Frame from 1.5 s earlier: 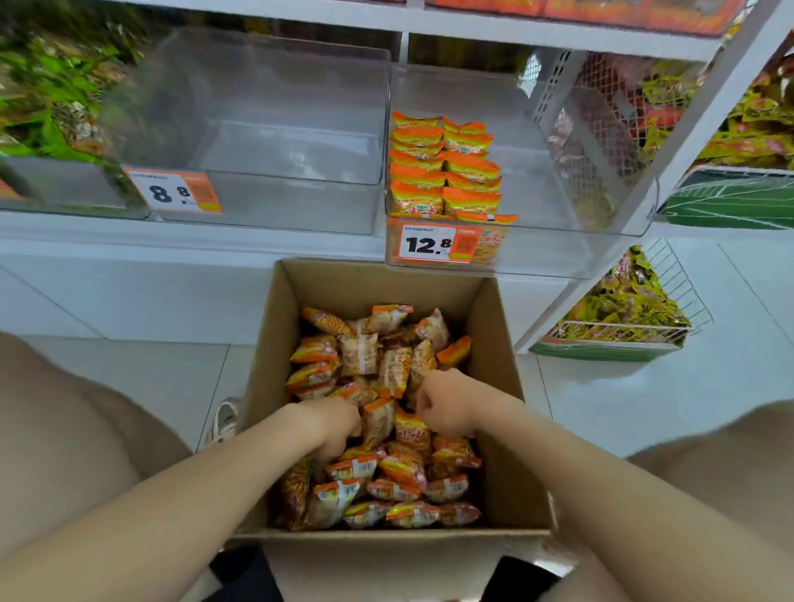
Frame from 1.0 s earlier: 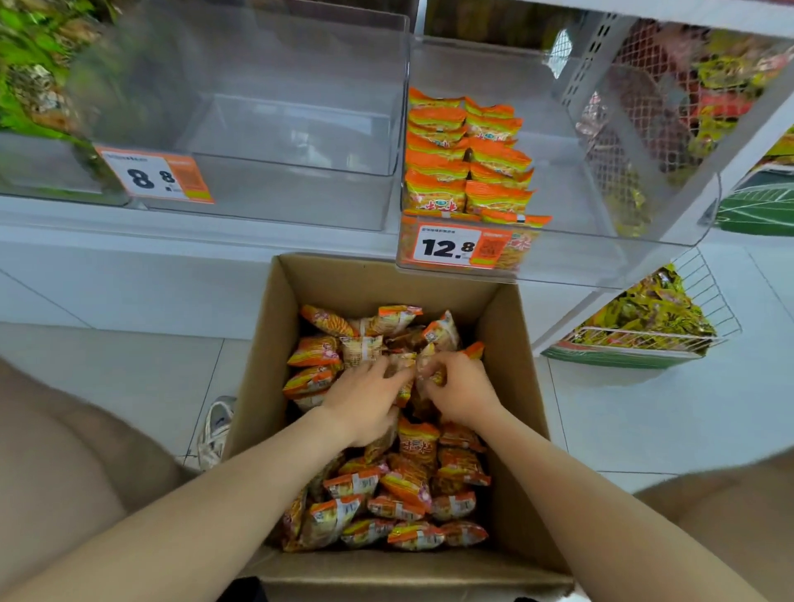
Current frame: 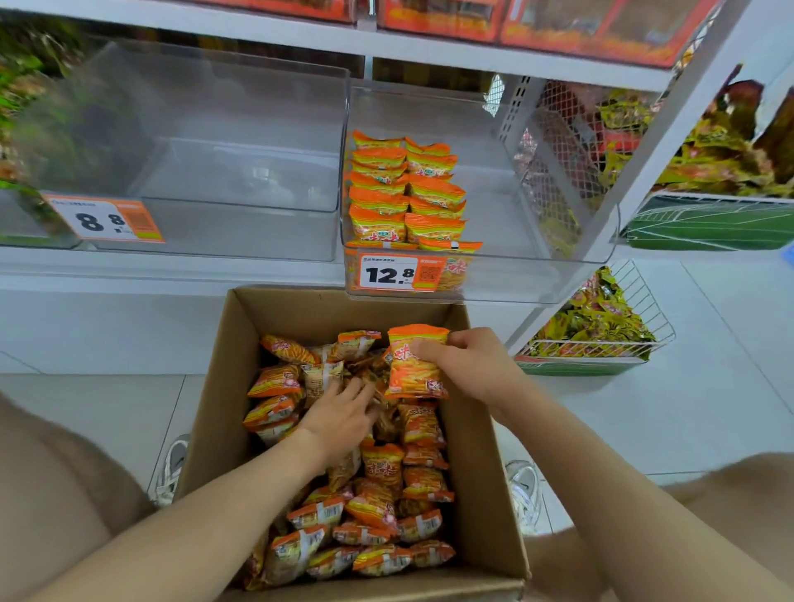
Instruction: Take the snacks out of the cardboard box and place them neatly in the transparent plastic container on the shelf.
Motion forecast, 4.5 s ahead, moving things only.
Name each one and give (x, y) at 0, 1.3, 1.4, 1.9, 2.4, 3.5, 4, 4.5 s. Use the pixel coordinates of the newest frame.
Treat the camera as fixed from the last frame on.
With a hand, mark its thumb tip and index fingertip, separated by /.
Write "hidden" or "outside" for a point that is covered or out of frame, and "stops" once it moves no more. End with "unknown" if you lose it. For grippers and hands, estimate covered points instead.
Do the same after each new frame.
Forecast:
orange-yellow snack packet: (416, 361) (511, 215) (525, 183) (484, 170) (470, 162) (473, 171) (472, 163) (472, 163)
orange-yellow snack packet: (376, 410) (438, 212) (440, 194) (463, 181) (464, 178) hidden hidden (486, 220)
orange-yellow snack packet: hidden hidden hidden hidden hidden hidden (453, 331) (423, 357)
left hand: (355, 423)/(377, 394) (442, 220)/(452, 186) (442, 207)/(445, 170) (457, 189)/(449, 175) (460, 182)/(444, 162) (469, 216)/(453, 192) (466, 276)/(456, 287) (319, 406)/(318, 410)
right hand: (410, 339)/(431, 365) (514, 179)/(492, 196) (533, 160)/(527, 179) (486, 170)/(500, 172) (477, 155)/(490, 152) (481, 180)/(503, 171) (475, 194)/(460, 212) (443, 371)/(439, 368)

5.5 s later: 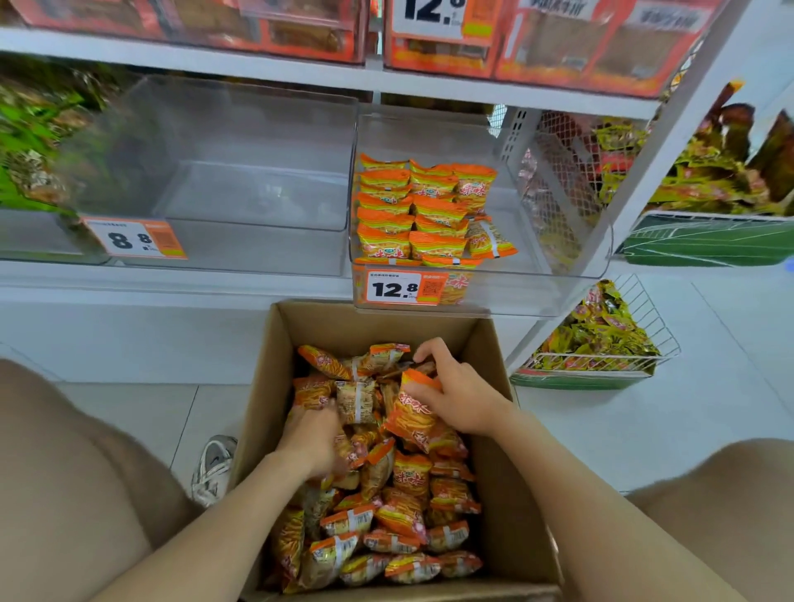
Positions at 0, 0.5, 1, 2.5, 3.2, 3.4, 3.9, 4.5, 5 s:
orange-yellow snack packet: (413, 408) (464, 328) (526, 184) (499, 199) hidden hidden hidden (476, 184) (476, 184)
orange-yellow snack packet: (346, 449) (397, 366) (464, 205) (475, 186) (480, 198) (482, 194) (484, 200) stops
left hand: (353, 470)/(336, 409) (419, 396)/(416, 337) (486, 235)/(490, 170) (482, 211)/(480, 155) (478, 211)/(480, 181) (483, 210)/(477, 186) (468, 217)/(460, 198) (455, 216)/(455, 209) (389, 315)/(409, 327)
right hand: (406, 385)/(416, 362) (461, 285)/(472, 303) (527, 191)/(531, 171) (493, 195)/(508, 199) (485, 224)/(498, 219) (486, 224)/(497, 228) (493, 232)/(511, 194) (489, 239)/(506, 182) (446, 315)/(438, 322)

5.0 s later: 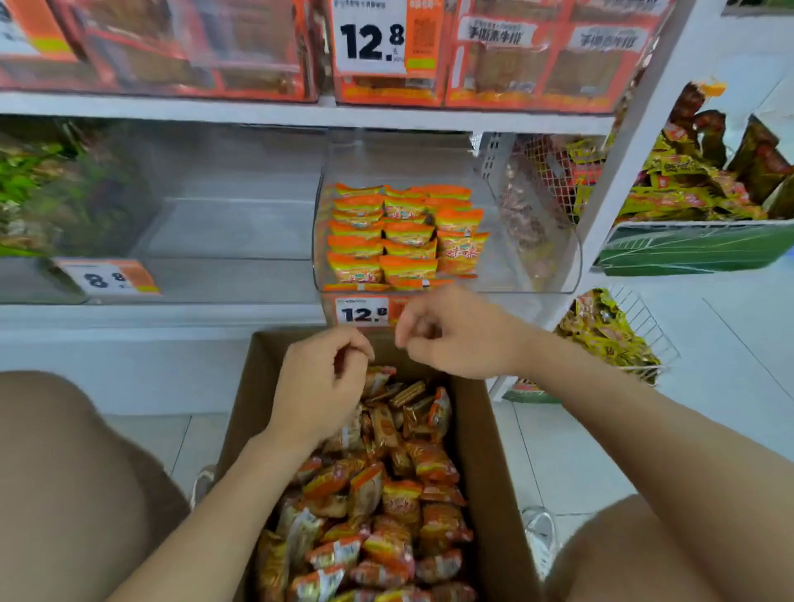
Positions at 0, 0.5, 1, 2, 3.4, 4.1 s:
orange-yellow snack packet: (401, 500) (388, 509) (408, 524) (497, 231) (456, 255) (456, 255)
orange-yellow snack packet: (365, 489) (365, 489) (358, 503) (397, 312) (471, 278) (462, 273)
left hand: (353, 347)/(372, 359) (306, 491)/(319, 448) (348, 506)/(353, 496) (409, 332)/(399, 274) (424, 301)/(427, 273) (380, 430)/(369, 442)
right hand: (409, 345)/(401, 352) (401, 523)/(403, 516) (419, 512)/(421, 491) (486, 236)/(523, 215) (475, 290)/(491, 267) (425, 354)/(419, 356)

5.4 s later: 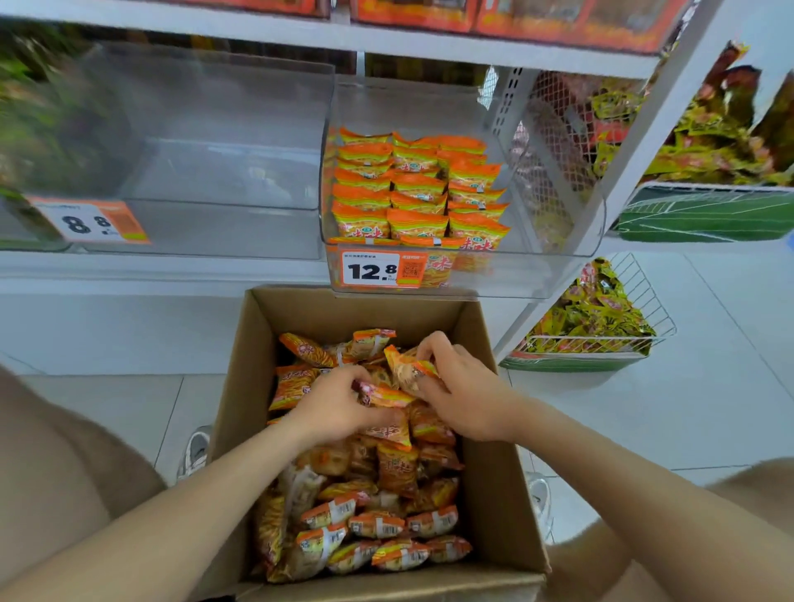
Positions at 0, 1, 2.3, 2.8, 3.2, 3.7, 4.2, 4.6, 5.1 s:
orange-yellow snack packet: (411, 370) (496, 222) (487, 262) stops
orange-yellow snack packet: (386, 411) (408, 281) (537, 161) (494, 161) (499, 161) stops
orange-yellow snack packet: hidden hidden hidden hidden hidden hidden (418, 410) (422, 380) (433, 366)
orange-yellow snack packet: hidden hidden hidden hidden hidden (372, 341) (381, 343) (376, 375) (399, 350)
left hand: (406, 415)/(379, 393) (420, 261)/(410, 235) (529, 212)/(515, 168) (506, 228)/(493, 187) (479, 219)/(477, 222) (365, 404)/(367, 400) (370, 363)/(370, 318) (374, 395)/(371, 363) (425, 390)/(410, 332)
right hand: (414, 377)/(416, 364) (481, 230)/(498, 197) (543, 166)/(549, 139) (518, 167)/(511, 143) (528, 161)/(503, 158) (437, 375)/(434, 374) (434, 444)/(422, 428) (416, 395)/(438, 366) (421, 349)/(406, 306)

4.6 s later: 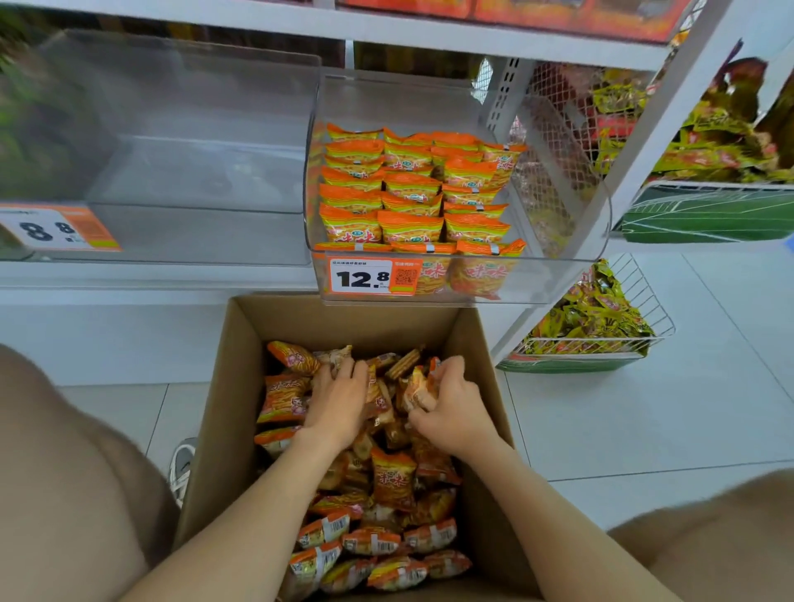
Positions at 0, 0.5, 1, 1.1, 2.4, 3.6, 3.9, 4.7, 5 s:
orange-yellow snack packet: (418, 391) (430, 381) (512, 275) (544, 241) hidden hidden (513, 163) stops
orange-yellow snack packet: (370, 385) (393, 366) (425, 298) (437, 265) (512, 182) stops
orange-yellow snack packet: hidden hidden hidden hidden hidden hidden hidden (318, 367) (337, 410)
left hand: (368, 405)/(365, 371) (423, 409)/(405, 345) (429, 327)/(441, 245) (444, 293)/(456, 207) (501, 203)/(487, 145) (449, 223)/(457, 217) (379, 370)/(379, 382) (329, 422)/(312, 366) (350, 450)/(335, 405)
right hand: (412, 407)/(435, 375) (417, 365)/(400, 316) (490, 294)/(496, 234) (539, 217)/(528, 194) (513, 169)/(501, 163) (529, 157)/(512, 151) (387, 332)/(397, 340) (383, 400)/(382, 397) (357, 437)/(352, 374)

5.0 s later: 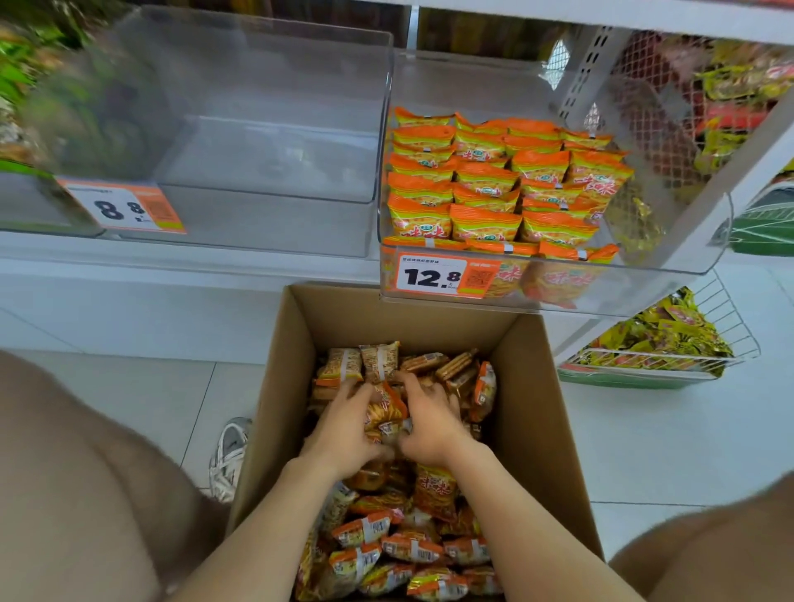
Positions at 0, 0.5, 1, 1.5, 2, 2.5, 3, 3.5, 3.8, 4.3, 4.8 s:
orange-yellow snack packet: (429, 393) (440, 392) (482, 394) (588, 209) (697, 160) (615, 174) (599, 179) (626, 186) (650, 192) stops
orange-yellow snack packet: (383, 408) (385, 389) (424, 369) (503, 265) (581, 175) (608, 205) (605, 215) (637, 202) (705, 144) (616, 222) (680, 223)
left hand: (394, 451)/(381, 403) (395, 405)/(373, 367) (442, 393)/(432, 346) (499, 300)/(491, 186) (578, 220)/(557, 127) (604, 237)/(576, 160) (607, 246)/(575, 175) (637, 234)/(605, 149) (597, 235)/(582, 202) (583, 238)/(562, 223) (459, 322)/(448, 331)
right hand: (403, 438)/(399, 372) (452, 384)/(453, 387) (499, 368)/(499, 332) (647, 230)/(661, 197) (688, 158)/(719, 140) (617, 176)/(631, 144) (630, 174)/(622, 155) (623, 163)/(606, 173) (675, 160)/(687, 141) (632, 204)/(622, 195) (506, 317)/(490, 316)

